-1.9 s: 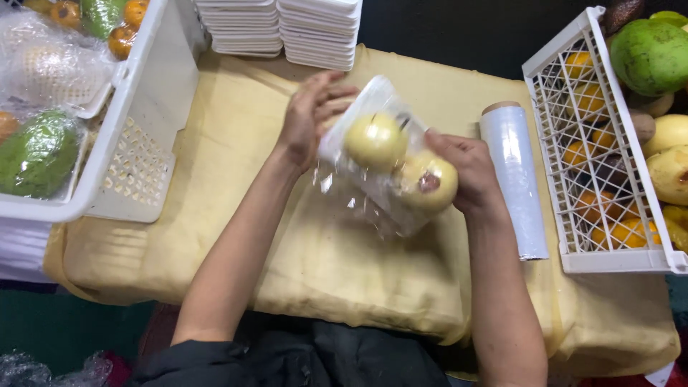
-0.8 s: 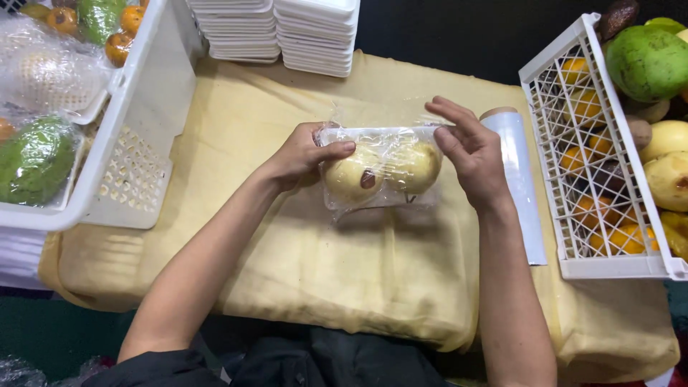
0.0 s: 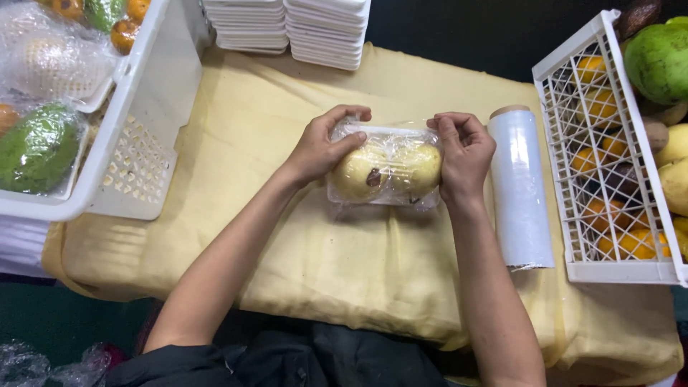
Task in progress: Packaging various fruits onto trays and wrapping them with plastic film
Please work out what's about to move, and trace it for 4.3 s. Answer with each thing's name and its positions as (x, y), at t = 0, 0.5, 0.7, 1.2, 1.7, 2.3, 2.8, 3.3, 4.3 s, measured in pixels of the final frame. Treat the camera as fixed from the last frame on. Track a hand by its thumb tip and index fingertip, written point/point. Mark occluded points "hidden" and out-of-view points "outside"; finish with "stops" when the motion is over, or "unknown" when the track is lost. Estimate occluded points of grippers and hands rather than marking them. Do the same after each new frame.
film-wrapped tray of two yellow pears: (385, 167) (387, 165) (388, 166) (389, 167) (386, 169) (384, 174) (385, 169) (382, 150) outside
left hand: (367, 137)/(370, 114) (354, 125)/(360, 134) (352, 125)/(356, 134) (358, 126)/(352, 148) (369, 144)/(370, 134) (387, 149)/(388, 139) (356, 164)/(335, 124) (350, 162)/(311, 118) outside
right hand: (442, 115)/(438, 116) (443, 128)/(437, 134) (445, 135)/(439, 143) (447, 126)/(435, 147) (425, 130)/(414, 130) (412, 133)/(397, 131) (441, 145)/(441, 136) (446, 141)/(453, 118) unknown

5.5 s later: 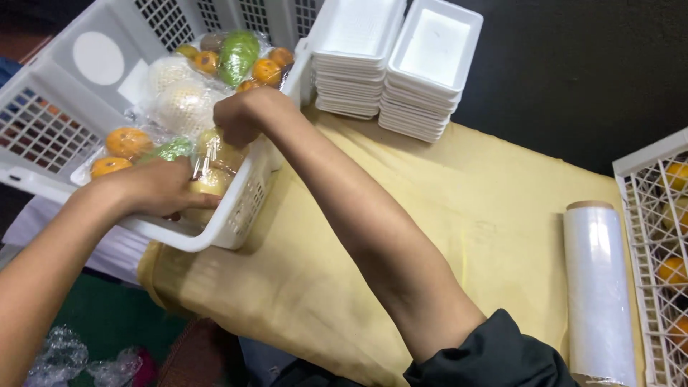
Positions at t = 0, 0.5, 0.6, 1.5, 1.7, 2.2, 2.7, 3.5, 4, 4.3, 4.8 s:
white foam tray: (435, 45) (435, 45) (435, 45) (443, 47) (442, 49) (469, 49) (467, 163) (448, 224) (455, 222) stops
left hand: (221, 202)/(183, 185) (223, 195)/(172, 193) (219, 168)/(186, 133) (407, 102)/(392, 66) (409, 101)/(390, 65) (414, 92)/(399, 91) (402, 145)/(396, 143) (407, 183)/(405, 176) (408, 184)/(412, 180) stops
right hand: (244, 137)/(247, 140) (214, 118)/(202, 105) (250, 99)/(228, 90) (466, 84)/(478, 70) (465, 85)/(471, 66) (482, 111)/(503, 86) (535, 193)/(544, 178) (506, 232)/(513, 211) (510, 232)/(520, 212) stops

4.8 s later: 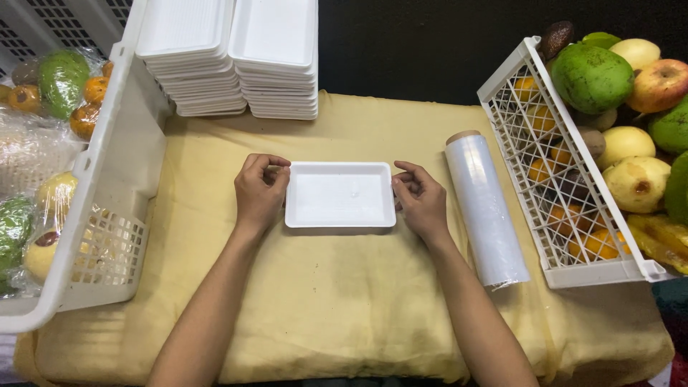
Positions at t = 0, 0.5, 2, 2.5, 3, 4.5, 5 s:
green starfruit: (678, 188) (678, 188) hidden (387, 169) (307, 183) (326, 199) (326, 199)
left hand: (285, 171)/(287, 167) (285, 173)/(286, 169) (356, 193)/(361, 179) (372, 196)/(372, 160) (304, 180)/(295, 170) (288, 179)/(290, 165) (363, 191)/(369, 165)

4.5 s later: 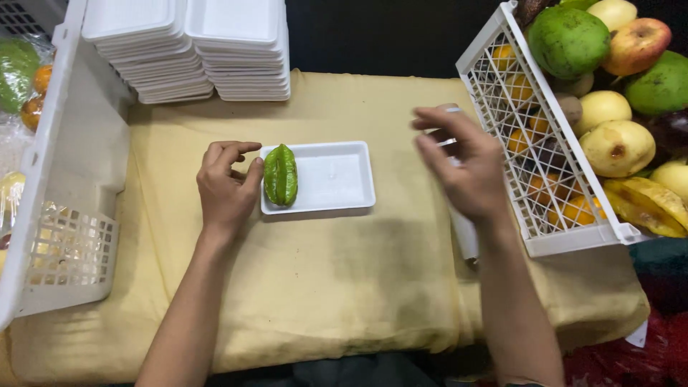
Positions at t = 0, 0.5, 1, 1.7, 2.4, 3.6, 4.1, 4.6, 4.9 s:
dark purple mangosteen: (672, 131) (686, 132) (656, 80) (315, 178) (310, 177) (313, 182) stops
yellow starfruit: (646, 206) (646, 206) (646, 206) (646, 206) (646, 206) (646, 206) (648, 212) (621, 194) (592, 175)
left hand: (259, 163)/(259, 147) (333, 170)/(337, 142) (362, 148)/(367, 117) (292, 157)/(303, 148) (316, 196)/(310, 151) (330, 189)/(336, 155) (443, 199)/(451, 179) (522, 204)/(545, 160) (545, 192)/(544, 129)
right hand: (420, 137)/(419, 110) (662, 128)/(668, 111) (619, 87)/(644, 84) (319, 201)/(315, 155) (315, 199)/(310, 155) (459, 155)/(464, 127) (657, 209)/(669, 197) unknown

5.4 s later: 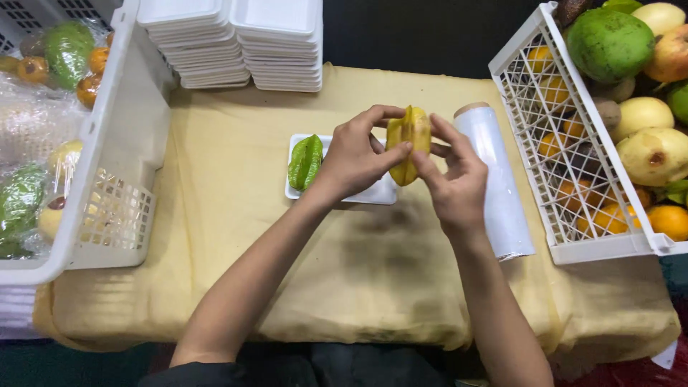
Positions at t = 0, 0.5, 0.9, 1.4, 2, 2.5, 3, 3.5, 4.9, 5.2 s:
white foam tray: (340, 172) (340, 172) (340, 172) (340, 172) (340, 172) (337, 167) (342, 163) (315, 158) stops
yellow starfruit: (409, 144) (373, 155) (365, 158) (362, 158) (359, 163) (365, 152) stops
roll of plastic film: (495, 183) (495, 183) (495, 183) (495, 183) (495, 183) (495, 183) (495, 183) (495, 183) (421, 101) (413, 88)
left hand: (409, 146)/(404, 112) (342, 182)/(346, 134) (335, 194)/(337, 144) (321, 213)/(321, 133) (324, 212)/(318, 133) (317, 208)/(292, 119) (308, 170)/(292, 138) (298, 155)/(284, 130) (409, 142)/(394, 98) (396, 125)/(386, 98)
right hand: (417, 149)/(440, 116) (378, 161)/(385, 136) (371, 161)/(369, 144) (371, 161)/(376, 134) (373, 161)/(372, 142) (405, 160)/(404, 145) (397, 168)/(398, 151) (481, 155)/(502, 130) (441, 90)/(431, 64) (431, 89)/(434, 56)

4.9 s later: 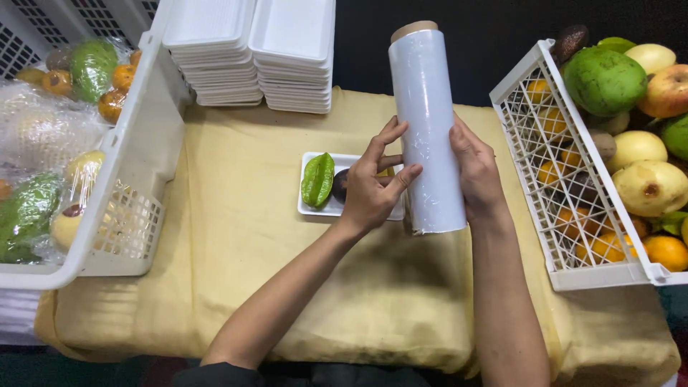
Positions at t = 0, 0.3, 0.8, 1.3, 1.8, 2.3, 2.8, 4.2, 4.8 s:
roll of plastic film: (427, 129) (418, 116) (410, 118) (415, 124) (432, 118) (424, 122) (416, 126) (426, 139) (457, 126)
left hand: (415, 167)/(403, 126) (404, 152)/(395, 127) (388, 145)/(383, 135) (383, 143)/(382, 146) (399, 161)/(396, 140) (397, 155)/(388, 134) (385, 147)/(380, 145) (388, 154)/(384, 157) (414, 184)/(406, 183)
right hand: (446, 122)/(437, 97) (437, 120)/(440, 90) (422, 134)/(435, 97) (427, 145)/(443, 110) (440, 143)/(457, 107) (430, 146)/(450, 109) (424, 154)/(445, 117) (414, 161)/(439, 119) (443, 143)/(468, 112)

